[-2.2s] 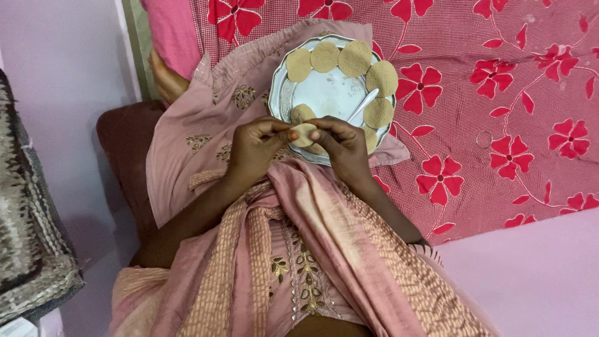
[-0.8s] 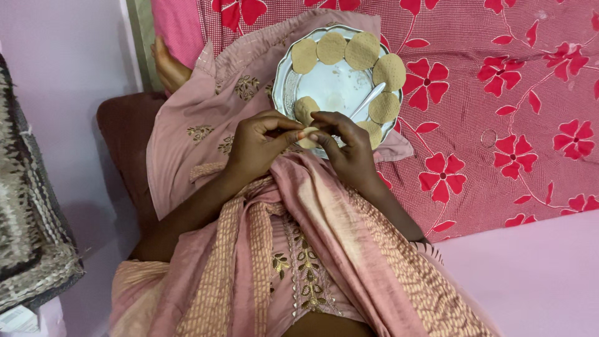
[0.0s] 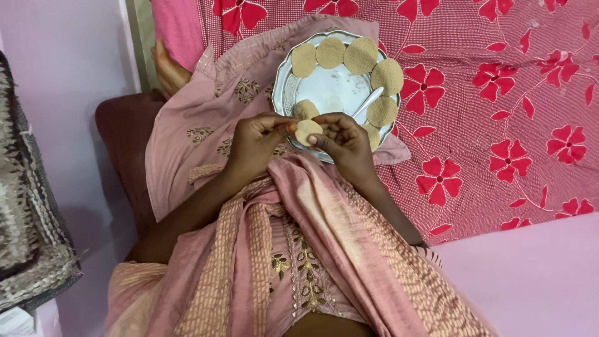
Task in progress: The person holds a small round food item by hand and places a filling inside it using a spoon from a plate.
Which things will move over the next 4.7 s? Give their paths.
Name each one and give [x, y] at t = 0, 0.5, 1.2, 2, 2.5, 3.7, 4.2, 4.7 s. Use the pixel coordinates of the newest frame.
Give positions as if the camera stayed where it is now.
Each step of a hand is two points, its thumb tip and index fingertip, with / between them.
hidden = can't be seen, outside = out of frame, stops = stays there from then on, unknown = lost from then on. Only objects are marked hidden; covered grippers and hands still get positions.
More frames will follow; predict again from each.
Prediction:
small round dough disc: [308, 133] [308, 134] [307, 134] [332, 127] [334, 128] [302, 130] stops
left hand: [294, 128]/[298, 120] [301, 132]/[301, 127] [297, 136]/[300, 123] [200, 77]/[186, 70] [128, 64]/[99, 56] [299, 134]/[299, 122] [291, 128]/[293, 106] [290, 130]/[295, 112]
right hand: [313, 138]/[315, 121] [308, 140]/[312, 113] [303, 142]/[307, 124] [328, 134]/[337, 111] [329, 134]/[340, 111] [302, 139]/[300, 129] stops

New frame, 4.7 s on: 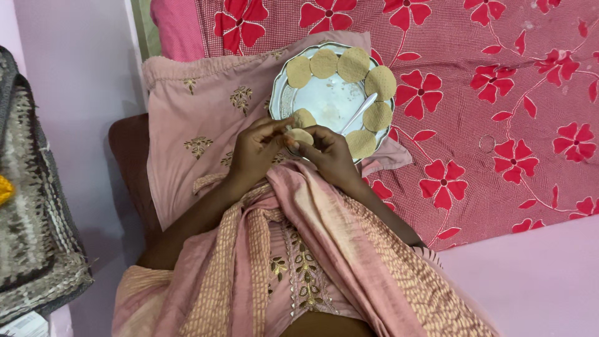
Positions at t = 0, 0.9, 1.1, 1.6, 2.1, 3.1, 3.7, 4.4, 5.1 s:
left hand: [288, 138]/[292, 121] [286, 139]/[287, 133] [283, 138]/[286, 132] [279, 139]/[282, 134] [285, 140]/[287, 134] [285, 142]/[289, 123] [289, 144]/[290, 120] [285, 142]/[287, 120] [290, 143]/[293, 134]

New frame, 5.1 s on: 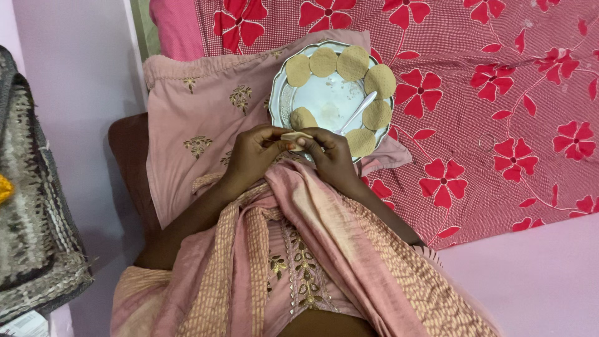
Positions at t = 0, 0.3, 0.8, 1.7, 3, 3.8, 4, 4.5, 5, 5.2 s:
right hand: [300, 141]/[295, 131] [300, 142]/[297, 135] [299, 145]/[298, 123] [302, 141]/[299, 138] [295, 154]/[292, 132] [305, 140]/[301, 135] [305, 137]/[300, 133] [304, 142]/[300, 136] [303, 145]/[296, 129] [306, 140]/[301, 135]

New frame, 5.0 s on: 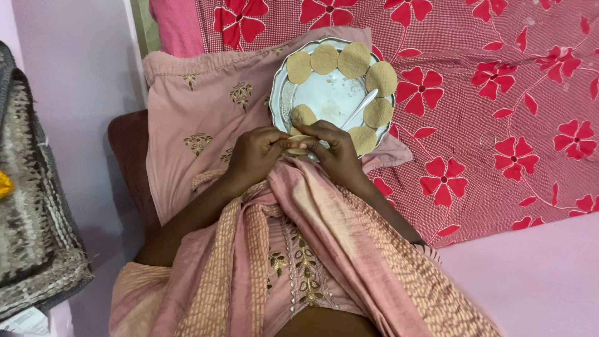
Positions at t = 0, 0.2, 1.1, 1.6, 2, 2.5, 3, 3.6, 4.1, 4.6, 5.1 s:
right hand: [304, 143]/[297, 126] [307, 138]/[303, 133] [304, 141]/[302, 122] [303, 143]/[301, 122] [305, 137]/[301, 132] [309, 133]/[304, 131] [306, 139]/[302, 135] [310, 139]/[307, 135] [305, 146]/[299, 127] [306, 140]/[301, 133] [301, 148]/[298, 140]

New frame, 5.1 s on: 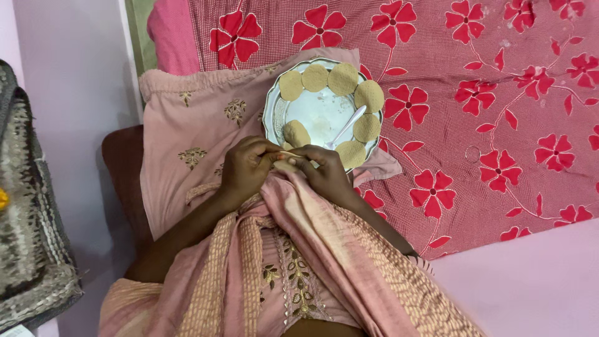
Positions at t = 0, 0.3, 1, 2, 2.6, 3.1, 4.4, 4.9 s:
right hand: [293, 160]/[289, 152] [295, 160]/[291, 152] [295, 159]/[291, 152] [338, 149]/[330, 170] [294, 169]/[294, 152] [290, 161]/[288, 156] [294, 159]/[293, 148] [290, 157]/[287, 148]

